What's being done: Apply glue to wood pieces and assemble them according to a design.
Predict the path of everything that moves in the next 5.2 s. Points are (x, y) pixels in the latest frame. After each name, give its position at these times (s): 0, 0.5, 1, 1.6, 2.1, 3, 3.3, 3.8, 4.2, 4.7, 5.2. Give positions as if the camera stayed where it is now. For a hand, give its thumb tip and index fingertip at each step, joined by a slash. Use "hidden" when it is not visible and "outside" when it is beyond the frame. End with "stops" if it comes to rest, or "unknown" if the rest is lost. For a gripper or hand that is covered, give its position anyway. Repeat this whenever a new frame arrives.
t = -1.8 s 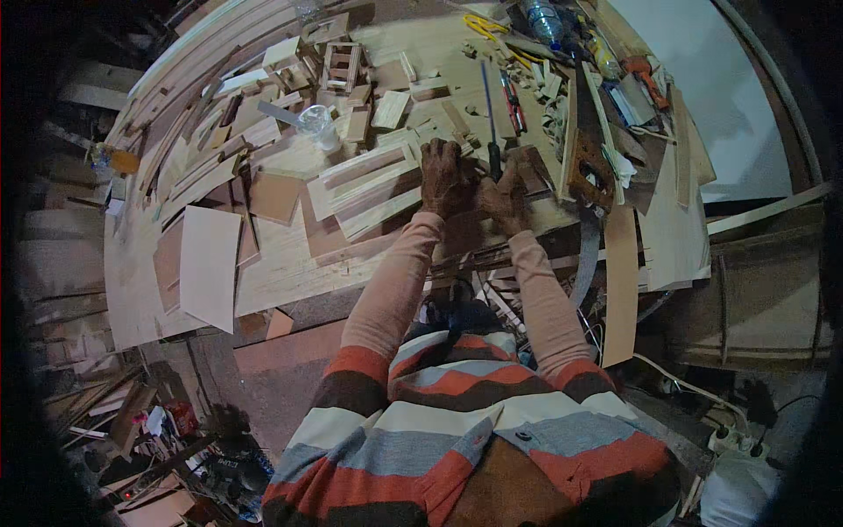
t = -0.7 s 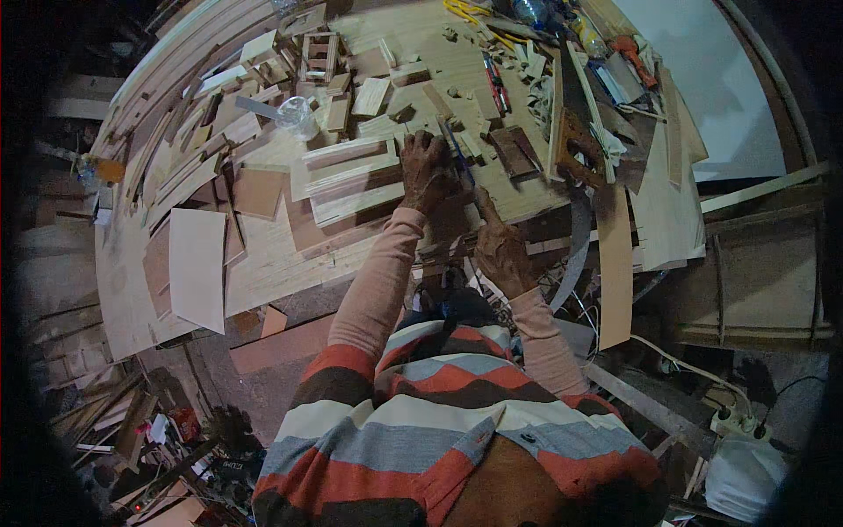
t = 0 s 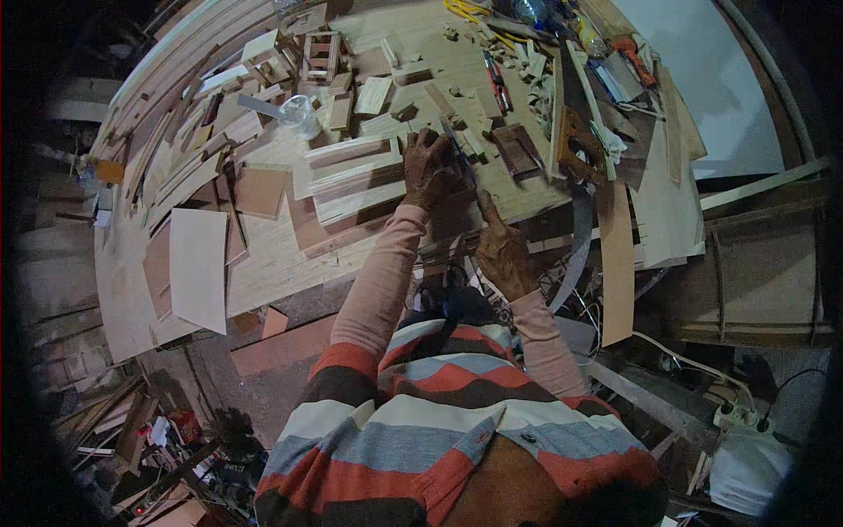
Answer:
metal file with dark handle: (469, 177) (469, 179) (465, 169) (458, 152) (463, 162) (464, 164) (465, 164) (464, 165) (467, 173) (459, 156) (459, 155)
right hand: (480, 245)/(486, 192) (477, 248)/(484, 192) (475, 222)/(482, 174) (472, 204)/(472, 156) (476, 211)/(476, 163) (475, 220)/(479, 172) (475, 221)/(478, 173) (474, 221)/(478, 173) (476, 221)/(477, 176) (470, 210)/(469, 165) (469, 204)/(469, 157)

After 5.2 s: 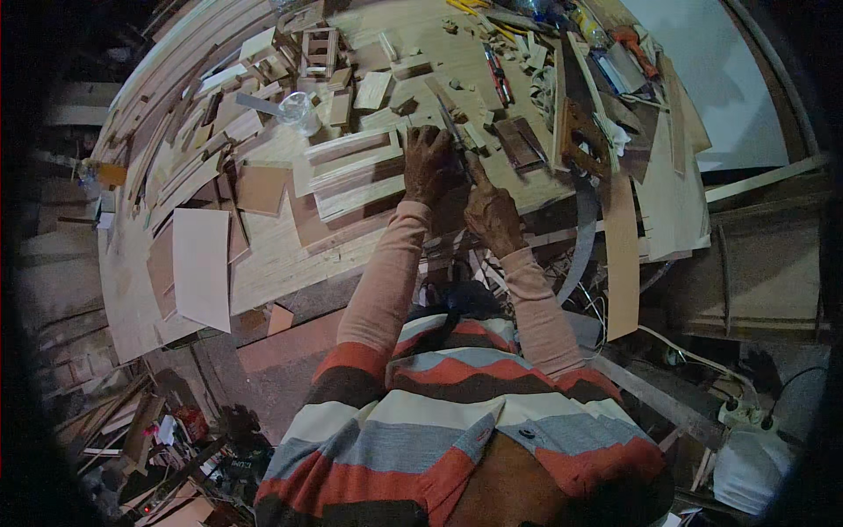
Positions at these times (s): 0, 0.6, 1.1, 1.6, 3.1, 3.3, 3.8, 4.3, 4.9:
metal file with dark handle: (461, 149) (465, 157) (473, 171) (471, 175) (463, 167) (459, 153) stops
right hand: (471, 197)/(471, 150) (479, 206)/(475, 160) (480, 224)/(494, 176) (482, 241)/(491, 187) (473, 225)/(485, 172) (471, 218)/(482, 166) (472, 209)/(476, 161) (467, 207)/(473, 157) (469, 200)/(476, 153)

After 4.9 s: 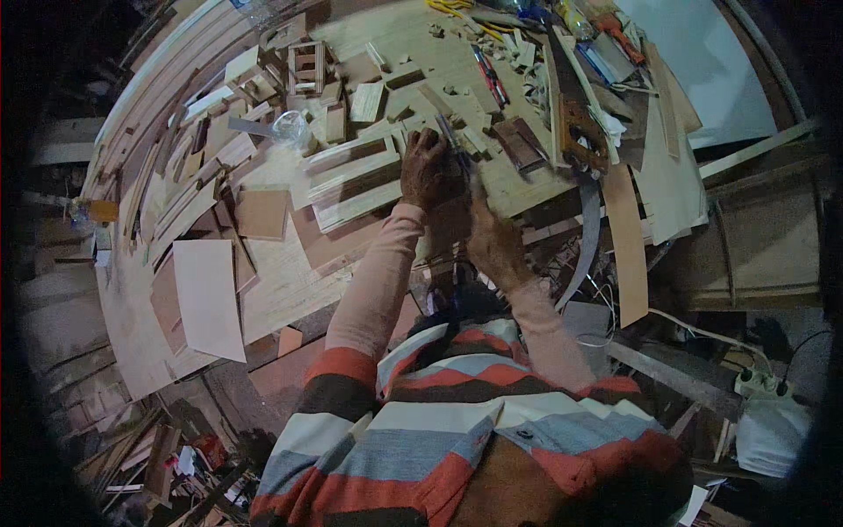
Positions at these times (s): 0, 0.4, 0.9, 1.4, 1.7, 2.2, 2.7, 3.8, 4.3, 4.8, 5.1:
right hand: (476, 206)/(480, 159) (477, 222)/(480, 174) stops

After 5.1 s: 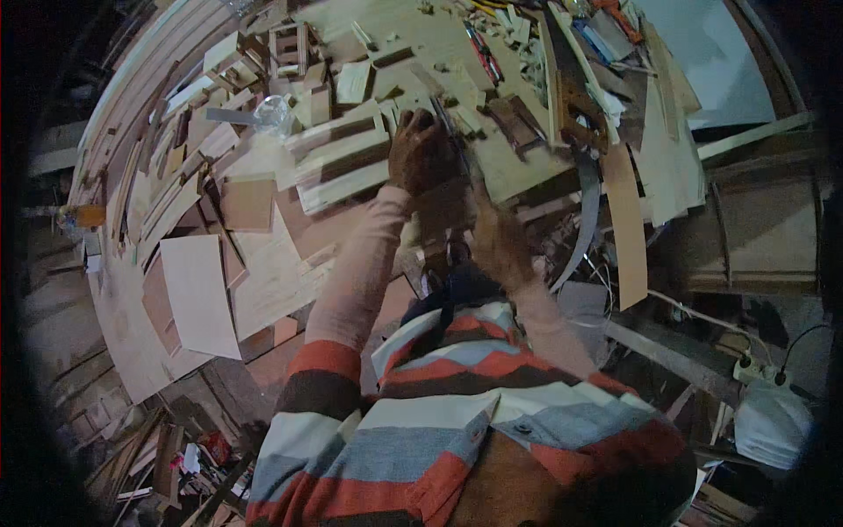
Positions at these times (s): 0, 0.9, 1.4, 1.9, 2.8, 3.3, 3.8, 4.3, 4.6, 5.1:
metal file with dark handle: (462, 158) (453, 143) (465, 161) (463, 151) (457, 144) (457, 144) (466, 161) (463, 154) (467, 159) (459, 147)
right hand: (475, 205)/(477, 152) (475, 194)/(473, 149) (477, 212)/(476, 161) (476, 204)/(471, 159) (477, 208)/(473, 155) (476, 204)/(472, 152) (485, 236)/(490, 184) (476, 210)/(479, 161) (479, 214)/(481, 167) (477, 201)/(479, 159)

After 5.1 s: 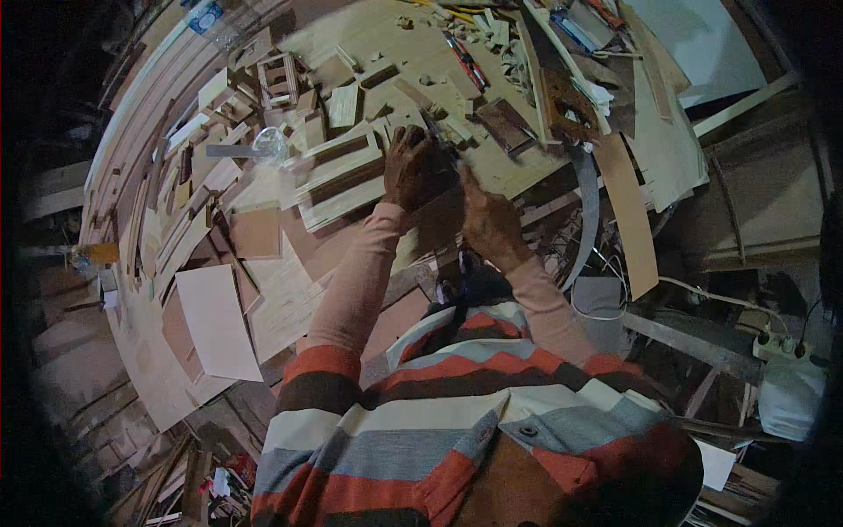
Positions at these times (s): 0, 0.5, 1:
metal file with dark handle: (452, 158) (456, 166) (459, 175)

